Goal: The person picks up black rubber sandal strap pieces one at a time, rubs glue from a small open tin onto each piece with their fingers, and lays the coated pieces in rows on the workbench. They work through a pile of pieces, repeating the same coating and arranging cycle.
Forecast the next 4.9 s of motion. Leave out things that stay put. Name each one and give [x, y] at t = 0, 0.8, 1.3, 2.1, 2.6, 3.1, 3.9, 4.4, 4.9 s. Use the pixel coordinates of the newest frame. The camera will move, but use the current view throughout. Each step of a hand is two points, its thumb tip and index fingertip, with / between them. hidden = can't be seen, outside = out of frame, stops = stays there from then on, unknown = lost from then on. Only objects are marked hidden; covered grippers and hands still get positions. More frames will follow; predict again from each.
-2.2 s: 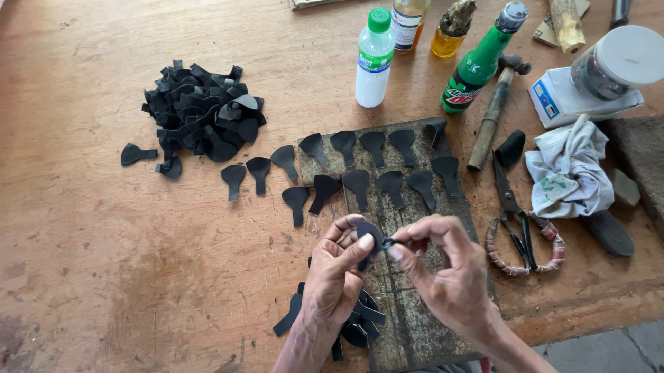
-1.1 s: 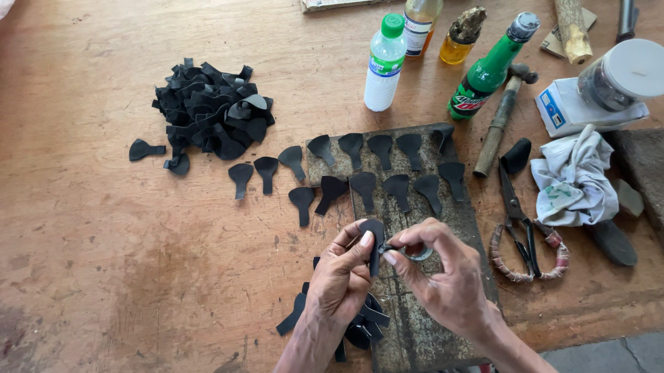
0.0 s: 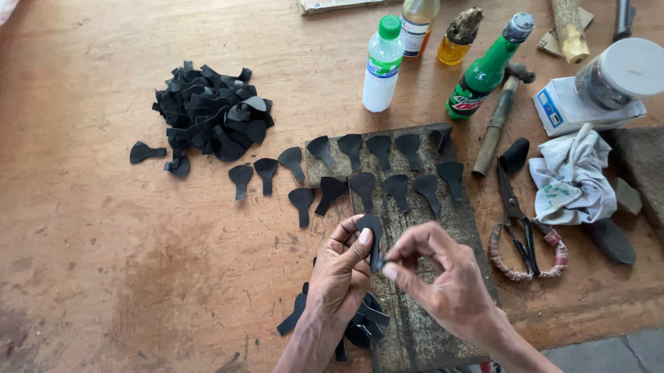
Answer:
small black glue applicator: [381, 265] [380, 281] [392, 273] [409, 257] [425, 245] [410, 240] [414, 233] [402, 243] [397, 252]
black rubber strap piece: [372, 234] [371, 235] [298, 232] [274, 207] stops
black rubber strap piece: hidden hidden [331, 269] [331, 269] [322, 255] [341, 249] [388, 254] stops
left hand: [366, 234]/[363, 221] [366, 234]/[362, 218] [299, 238]/[291, 217] [311, 243]/[321, 230] [318, 253]/[314, 245] [333, 256]/[326, 237] [378, 261]/[378, 244] stops
right hand: [391, 269]/[399, 254] [389, 288]/[397, 274] [402, 280]/[410, 266] [421, 266]/[426, 247] [429, 252]/[434, 240] [414, 243]/[421, 235] [421, 242]/[435, 222] [410, 251]/[421, 228] [405, 258]/[417, 235]

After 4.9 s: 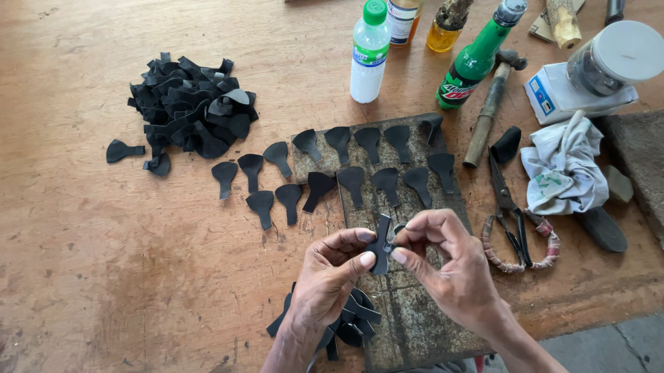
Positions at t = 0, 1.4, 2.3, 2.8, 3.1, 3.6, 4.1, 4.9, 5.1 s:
small black glue applicator: [389, 248] [385, 248] [380, 242] [377, 246] [371, 266] [367, 267] [385, 228] [376, 242] [376, 253]
black rubber strap piece: [381, 249] [365, 250] [363, 247] [355, 238] [353, 236] [352, 233] [366, 250] [365, 245] [363, 243]
left hand: [369, 256]/[370, 237] [369, 257]/[356, 216] [365, 249]/[354, 215] [354, 242]/[348, 215] [351, 241]/[345, 219] [351, 237]/[346, 217] [363, 247]/[362, 227] [360, 241]/[360, 222] [359, 240]/[358, 221]
right hand: [397, 254]/[409, 230] [395, 258]/[408, 237] [391, 252]/[403, 230] [389, 257]/[404, 241] [379, 273]/[389, 258] [375, 278]/[382, 262] [396, 239]/[413, 222] [384, 252]/[398, 234] [384, 260]/[395, 241]

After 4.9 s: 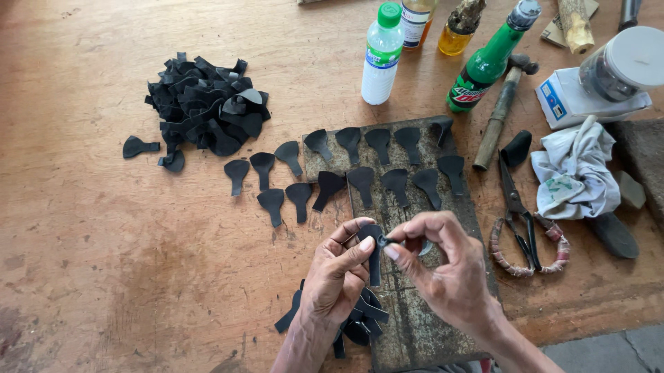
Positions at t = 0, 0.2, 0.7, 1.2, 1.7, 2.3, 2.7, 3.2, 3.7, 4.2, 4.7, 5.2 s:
small black glue applicator: [384, 241] [384, 253] [382, 251] [382, 252] [379, 282] [377, 279] [384, 239] [391, 270] [391, 260] [402, 264] [405, 271] [414, 259]
black rubber strap piece: [372, 245] [370, 243] [371, 242] [370, 242] [368, 243] [366, 239] [373, 246] [348, 256] [254, 223] [245, 216] stops
left hand: [368, 240]/[368, 222] [367, 239]/[366, 221] [367, 240]/[366, 222] [367, 239]/[366, 218] [365, 240]/[361, 216] [362, 238]/[361, 216] [369, 241]/[371, 220] [348, 262]/[348, 244] [257, 227]/[246, 207] [300, 276]/[319, 247] [392, 301]/[362, 252] [340, 275]/[359, 266]
right hand: [392, 251]/[407, 234] [392, 260]/[403, 241] [391, 256]/[404, 239] [393, 260]/[406, 244] [389, 285]/[398, 265] [386, 288]/[392, 270] [394, 249]/[407, 231] [404, 279]/[414, 258] [403, 264]/[413, 246] [415, 269]/[423, 252] [418, 281]/[428, 260] [423, 267]/[431, 253]

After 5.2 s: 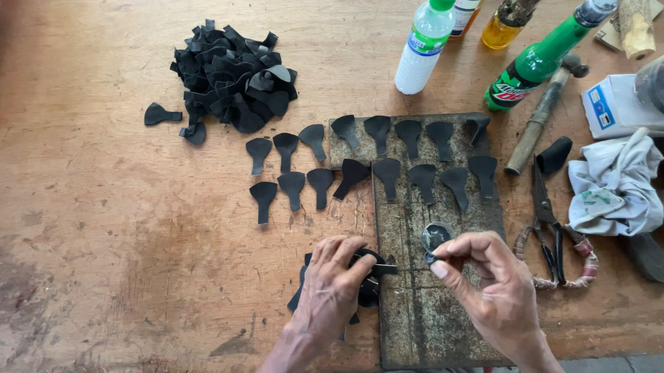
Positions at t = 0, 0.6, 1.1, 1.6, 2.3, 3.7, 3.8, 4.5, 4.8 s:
small black glue applicator: [431, 258] [432, 240] [414, 251] [409, 257] [407, 252] [403, 250] [397, 264] [395, 260] [384, 263]
black rubber strap piece: [371, 265] [401, 262] [402, 261] [398, 258] [394, 254] [384, 248] [380, 244] [379, 235] [377, 232]
left hand: [351, 265]/[371, 259] [393, 259]/[397, 239] [391, 257]/[395, 239] [389, 254]/[392, 235] [386, 251]/[388, 233] [381, 247]/[376, 210] [377, 243]/[372, 210] [373, 234]/[368, 209] [371, 230]/[364, 207]
right hand: [439, 268]/[449, 254] [440, 250]/[452, 232] [421, 260]/[437, 241] [416, 268]/[432, 249] [417, 264]/[430, 248] [412, 261]/[425, 242] [404, 269]/[416, 252] [403, 271]/[417, 256] [389, 273]/[406, 255]

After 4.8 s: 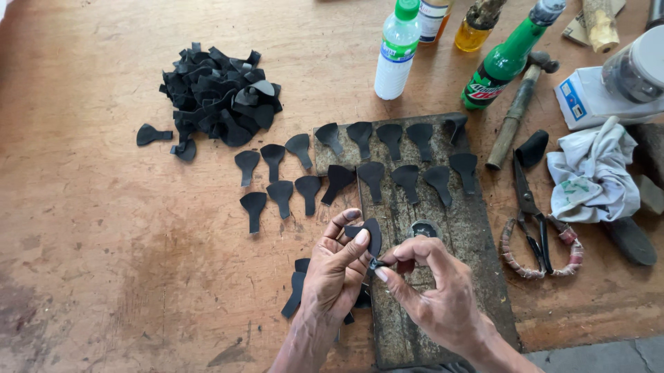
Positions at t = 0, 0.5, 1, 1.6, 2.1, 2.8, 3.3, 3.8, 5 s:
small black glue applicator: [375, 264] [400, 228] [402, 222] [389, 240] [388, 257] [381, 280] [377, 288] [375, 278] [446, 240]
black rubber strap piece: [368, 234] [381, 248] [380, 246] [377, 243] [373, 242] [373, 239] [327, 239] [241, 218] [226, 208]
left hand: [362, 233]/[354, 211] [377, 247]/[377, 221] [375, 245]/[375, 219] [373, 243]/[371, 219] [368, 242]/[366, 219] [368, 243]/[363, 218] [329, 243]/[324, 228] [245, 224]/[237, 216] [343, 265]/[360, 246]
right hand: [381, 274]/[396, 254] [409, 239]/[429, 215] [410, 233]/[428, 212] [396, 250]/[412, 232] [396, 265]/[409, 244] [393, 287]/[401, 269] [388, 297]/[396, 277] [387, 282]/[391, 263] [454, 251]/[462, 230]

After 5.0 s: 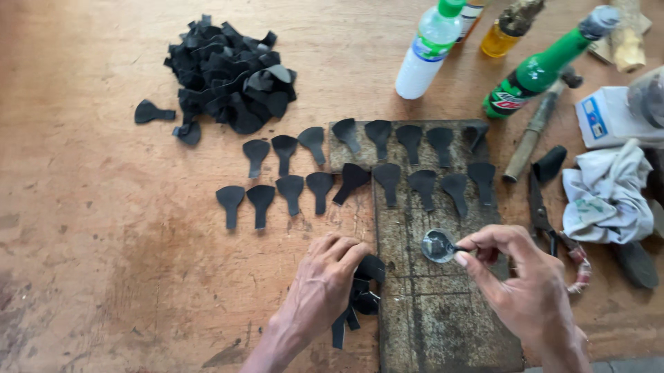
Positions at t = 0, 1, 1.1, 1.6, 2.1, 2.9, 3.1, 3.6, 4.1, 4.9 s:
small black glue applicator: [454, 249] [425, 249] [428, 250] [432, 238] [435, 232] [422, 248] [414, 245] [410, 255] [402, 265] [401, 267]
black rubber strap piece: [369, 267] [366, 245] [370, 250] [400, 256] [408, 261] [400, 254] [402, 254] [399, 249] [392, 239] [386, 244]
left hand: [346, 266]/[366, 248] [356, 247]/[363, 239] [361, 247]/[368, 237] [387, 254]/[392, 242] [395, 259]/[400, 245] [386, 252]/[394, 240] [388, 252]/[394, 238] [387, 247]/[391, 232] [380, 239]/[381, 223] [387, 246]/[379, 206]
right hand: [462, 261]/[472, 240] [429, 258]/[435, 246] [433, 256]/[440, 249] [441, 250]/[457, 234] [446, 246]/[462, 232] [430, 257]/[445, 241] [422, 254]/[438, 238] [419, 266]/[431, 249] [411, 273]/[423, 263] [409, 276]/[420, 256]

